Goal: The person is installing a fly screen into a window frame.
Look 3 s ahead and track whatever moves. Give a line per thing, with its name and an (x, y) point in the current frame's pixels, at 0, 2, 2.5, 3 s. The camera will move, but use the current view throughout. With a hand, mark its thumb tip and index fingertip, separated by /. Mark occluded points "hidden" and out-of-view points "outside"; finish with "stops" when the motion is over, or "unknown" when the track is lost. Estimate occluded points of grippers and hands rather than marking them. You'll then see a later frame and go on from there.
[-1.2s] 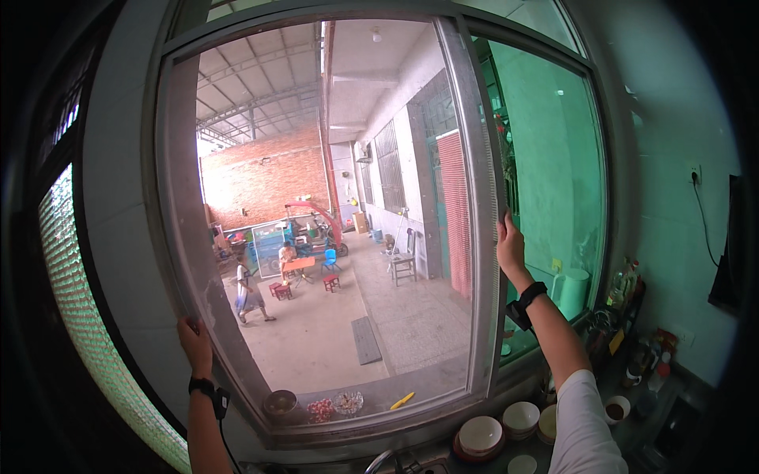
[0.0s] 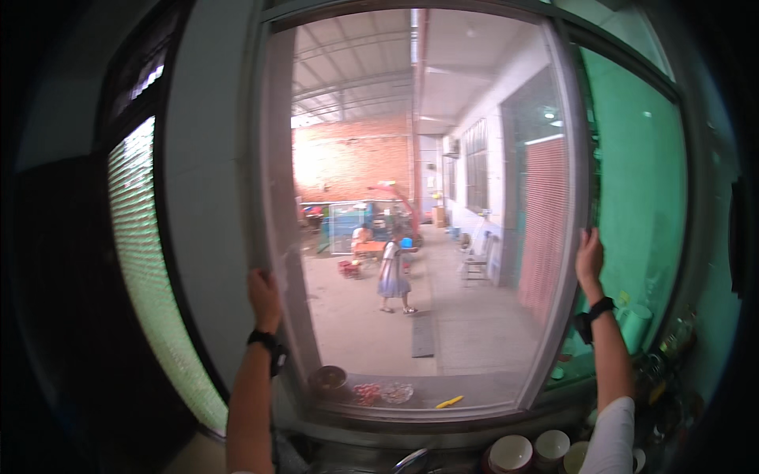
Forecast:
framed mesh fly screen: (421, 213) (436, 295) (461, 210) (420, 220)
left hand: (269, 275)/(260, 271) (259, 300)/(251, 293) outside outside
right hand: (583, 228)/(590, 226) (604, 213)/(615, 215) (608, 245)/(610, 248) (561, 251)/(572, 243)

